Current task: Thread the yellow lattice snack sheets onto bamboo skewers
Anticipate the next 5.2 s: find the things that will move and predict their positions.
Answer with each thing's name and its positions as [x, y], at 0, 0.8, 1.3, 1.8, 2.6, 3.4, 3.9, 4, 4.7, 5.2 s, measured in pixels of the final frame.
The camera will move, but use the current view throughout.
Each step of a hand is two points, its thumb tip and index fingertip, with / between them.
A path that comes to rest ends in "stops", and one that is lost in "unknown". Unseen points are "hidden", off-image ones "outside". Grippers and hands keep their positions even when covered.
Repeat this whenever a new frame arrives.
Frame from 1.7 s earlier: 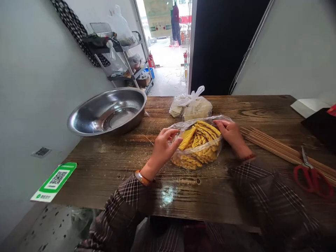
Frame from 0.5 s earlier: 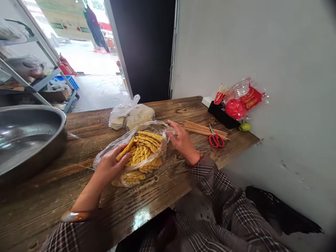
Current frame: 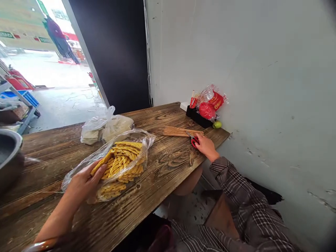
clear plastic bag of yellow lattice sheets: [116, 166] [119, 166] [118, 167] [113, 172] [113, 172] [113, 172] [113, 172] [113, 172] [113, 172] [111, 175]
red-handled scissors: [194, 140] [210, 136] stops
yellow lattice snack sheet: [102, 162] [104, 165] [104, 164] [80, 169] [87, 170] [102, 160] [70, 169] [71, 171] [70, 173] [72, 178]
small stack of yellow lattice sheets: hidden hidden hidden hidden hidden [119, 157] [124, 156] stops
left hand: [108, 165]/[109, 163] [107, 168]/[110, 162] [106, 168]/[110, 161] [64, 168]/[77, 164] [76, 175]/[78, 160] [79, 170]/[92, 157] [71, 165]/[80, 157] [67, 167]/[73, 159] [72, 169]/[70, 162] [74, 173]/[75, 169]
right hand: [197, 142]/[197, 135] [182, 138]/[182, 131] [187, 138]/[185, 133] [180, 141]/[179, 135] [168, 137]/[168, 129] [114, 146]/[118, 145] [111, 151]/[109, 149] [116, 157]/[111, 153] [151, 163]/[150, 158] [136, 157]/[137, 152]

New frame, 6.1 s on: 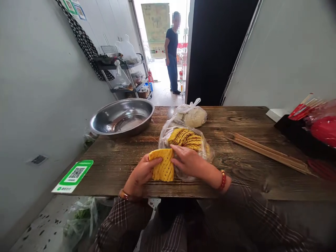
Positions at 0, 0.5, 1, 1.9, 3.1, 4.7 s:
clear plastic bag of yellow lattice sheets: [186, 144] [193, 148] [200, 150] [204, 149] [198, 147] [201, 142]
yellow lattice snack sheet: [162, 165] [174, 161] [162, 160] [173, 160] [153, 145] [184, 136]
left hand: [164, 159]/[166, 155] [172, 155]/[173, 150] [163, 155]/[163, 152] [176, 156]/[176, 150] [153, 140]/[153, 136] [185, 135]/[185, 133]
right hand: [174, 159]/[170, 146] [185, 173]/[174, 178] [211, 156]/[204, 148] [183, 146]/[179, 134] [208, 157]/[207, 142] [210, 112]/[206, 116]

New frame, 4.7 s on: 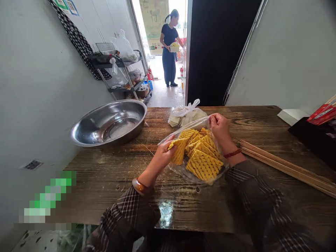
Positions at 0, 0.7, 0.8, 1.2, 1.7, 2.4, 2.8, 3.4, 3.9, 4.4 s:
yellow lattice snack sheet: [178, 149] [171, 147] [169, 147] [171, 147] [170, 149] [167, 147] stops
single bamboo skewer: hidden hidden hidden hidden hidden [189, 154] [182, 156] [185, 158] [181, 158] [181, 157]
left hand: [180, 148]/[180, 145] [170, 146]/[172, 140] [170, 146]/[171, 139] [172, 145]/[172, 138] [170, 146]/[171, 140] [169, 149]/[169, 135] [167, 145]/[169, 135] [170, 145]/[172, 136] [172, 146]/[171, 135] [173, 147]/[171, 136]
right hand: [210, 117]/[206, 120] [187, 164]/[186, 161] [189, 160]/[186, 156] [253, 147]/[247, 145] [238, 146]/[237, 149] [190, 151]/[188, 150] [182, 160]/[177, 155] [183, 161]/[176, 156] stops

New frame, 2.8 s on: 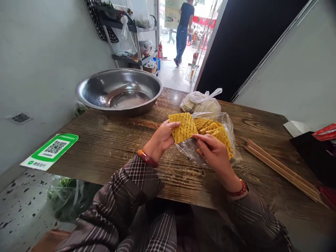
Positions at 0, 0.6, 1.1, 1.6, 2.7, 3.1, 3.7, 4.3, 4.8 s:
yellow lattice snack sheet: [183, 127] [187, 126] [184, 126] [185, 126] [184, 126] [186, 125] [186, 123] [189, 122] [191, 124]
left hand: [182, 125]/[186, 116] [187, 126]/[189, 118] [188, 127]/[188, 116] [189, 128]/[188, 117] [189, 128]/[188, 117] [194, 129]/[189, 115] [192, 126]/[189, 115] [198, 135]/[190, 121] [199, 138]/[192, 123]
right hand: [198, 142]/[193, 136] [198, 144]/[191, 138] [199, 144]/[191, 136] [198, 144]/[191, 135] [198, 144]/[190, 135] [197, 145]/[190, 136] [198, 144]/[191, 136] [198, 143]/[193, 139] [197, 142]/[196, 145]

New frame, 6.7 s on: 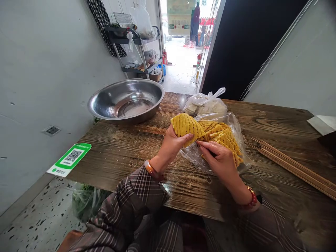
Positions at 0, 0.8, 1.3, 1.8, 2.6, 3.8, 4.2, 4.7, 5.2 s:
left hand: [195, 135]/[186, 120] [195, 133]/[190, 126] [185, 126]/[186, 122] [187, 129]/[185, 121] [194, 134]/[190, 125] [192, 131]/[190, 124] [188, 130]/[188, 125] [182, 126]/[182, 121] [184, 127]/[184, 122]
right hand: [201, 148]/[195, 144] [200, 147]/[197, 149] [198, 150]/[195, 151] [199, 149]/[193, 146] [199, 147]/[197, 151] [200, 148]/[197, 152] [197, 150]/[195, 153] [197, 150]/[193, 148] [198, 148]/[194, 147]

